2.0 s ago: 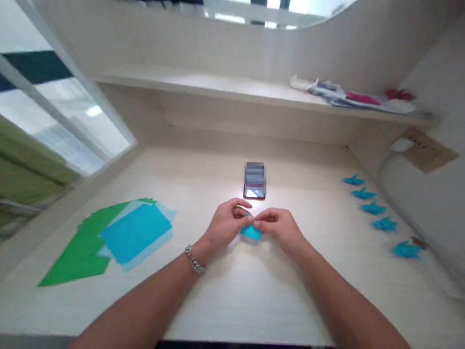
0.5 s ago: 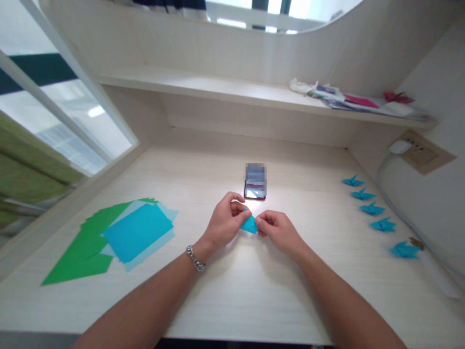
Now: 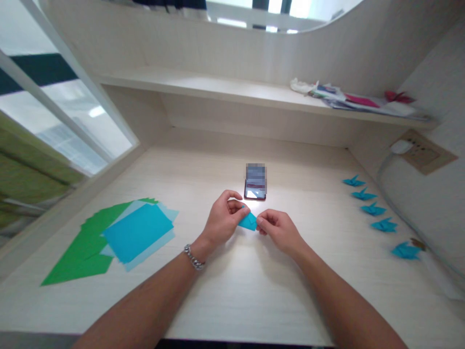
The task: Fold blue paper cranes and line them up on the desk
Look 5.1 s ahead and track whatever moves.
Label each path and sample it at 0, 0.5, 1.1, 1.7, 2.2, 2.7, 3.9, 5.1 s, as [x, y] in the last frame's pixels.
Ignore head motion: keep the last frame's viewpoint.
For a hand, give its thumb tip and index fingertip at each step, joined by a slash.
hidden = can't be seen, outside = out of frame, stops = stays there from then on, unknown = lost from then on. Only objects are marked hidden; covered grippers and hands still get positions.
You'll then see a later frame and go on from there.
partly folded blue origami paper: [248, 222] [250, 225] [243, 215] [242, 212] [255, 218] [255, 217] [256, 223] [256, 224]
left hand: [249, 209]/[241, 200] [250, 211]/[244, 202] [243, 203]/[233, 195] [242, 201]/[231, 195] [249, 203]/[245, 199] [260, 221]/[259, 218] [259, 221]/[258, 221] [259, 222]/[260, 224]
right hand: [257, 220]/[258, 228] [258, 222]/[257, 226] [260, 221]/[258, 223] [264, 222]/[262, 225] [260, 213]/[259, 219] [261, 214]/[262, 212] stops

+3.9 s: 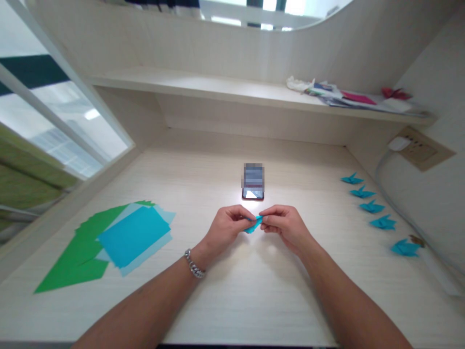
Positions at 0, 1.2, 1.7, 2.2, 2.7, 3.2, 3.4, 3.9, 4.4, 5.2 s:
right hand: [262, 220]/[260, 215] [264, 220]/[261, 215] [259, 222]/[257, 224] [261, 219]/[260, 223] [259, 221]/[257, 223] [259, 222]/[257, 221] [257, 222]/[256, 222] [258, 220]/[256, 222] [257, 220]/[256, 223] [258, 220]/[258, 226]

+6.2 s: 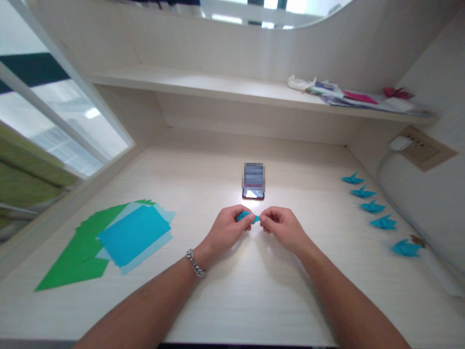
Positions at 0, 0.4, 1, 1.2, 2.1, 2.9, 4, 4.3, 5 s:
partly folded blue origami paper: [248, 217] [249, 217] [251, 219] [242, 209] [271, 216] [257, 212] [256, 217] stops
left hand: [256, 216]/[255, 222] [254, 215]/[255, 220] [255, 218]/[255, 222] [246, 206]/[246, 211] [252, 223]/[256, 225] [254, 214]/[258, 222] [257, 213]/[256, 219] stops
right hand: [261, 219]/[261, 225] [262, 219]/[262, 224] [267, 223]/[263, 225] [270, 214]/[267, 216] [279, 207]/[281, 212] [253, 223]/[264, 205] [262, 212]/[263, 215] [265, 212]/[262, 215] [266, 211]/[263, 212]

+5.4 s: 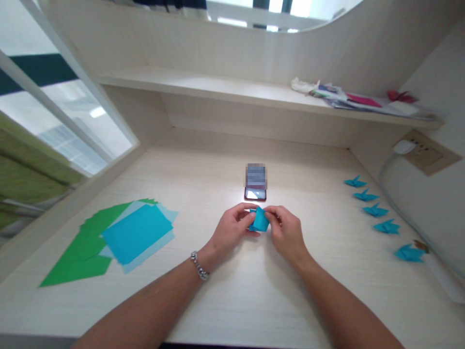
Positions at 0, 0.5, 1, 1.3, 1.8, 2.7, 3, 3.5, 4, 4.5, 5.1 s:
left hand: [259, 215]/[259, 209] [256, 213]/[256, 211] [256, 212]/[256, 205] [253, 212]/[251, 202] [254, 213]/[257, 203] [260, 227]/[262, 209] [260, 225]/[261, 212] [256, 216]/[258, 215] [259, 215]/[261, 212] [255, 218]/[260, 210] [255, 213]/[257, 214]
right hand: [269, 215]/[263, 214] [265, 216]/[260, 214] [261, 215]/[262, 215] [257, 221]/[260, 223] [260, 215]/[259, 222] [264, 212]/[257, 218] [271, 204]/[257, 215] [273, 205]/[261, 210] [261, 217]/[261, 218] [261, 218]/[259, 216] [260, 212]/[257, 221]

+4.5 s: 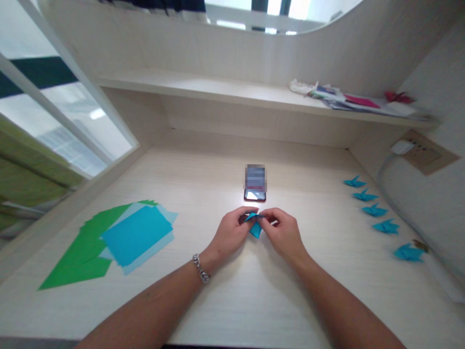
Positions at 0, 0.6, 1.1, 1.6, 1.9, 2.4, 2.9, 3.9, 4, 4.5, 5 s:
left hand: [255, 219]/[259, 211] [255, 214]/[257, 214] [257, 219]/[261, 214] [256, 225]/[262, 215] [260, 224]/[263, 214] [256, 222]/[260, 215] [259, 226]/[263, 227] [262, 230]/[260, 240] [262, 231]/[261, 240] [262, 232]/[260, 241] [257, 216]/[261, 218]

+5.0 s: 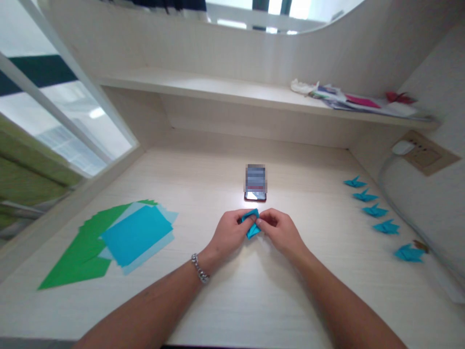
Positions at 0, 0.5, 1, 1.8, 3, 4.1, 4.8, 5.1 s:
partly folded blue origami paper: [252, 224] [260, 220] [261, 220] [261, 227] [262, 226] [258, 226] [261, 233] [261, 234]
left hand: [257, 216]/[261, 219] [255, 212]/[262, 206] [258, 214]/[263, 211] [258, 225]/[262, 213] [258, 218]/[263, 214] [260, 222]/[260, 219] [263, 225]/[266, 229] [265, 225]/[264, 232]
right hand: [258, 222]/[257, 221] [264, 214]/[262, 212] [263, 214]/[261, 211] [260, 221]/[264, 216] [260, 220]/[262, 215] [261, 219]/[259, 215] [260, 220]/[258, 218] [259, 221]/[258, 218]

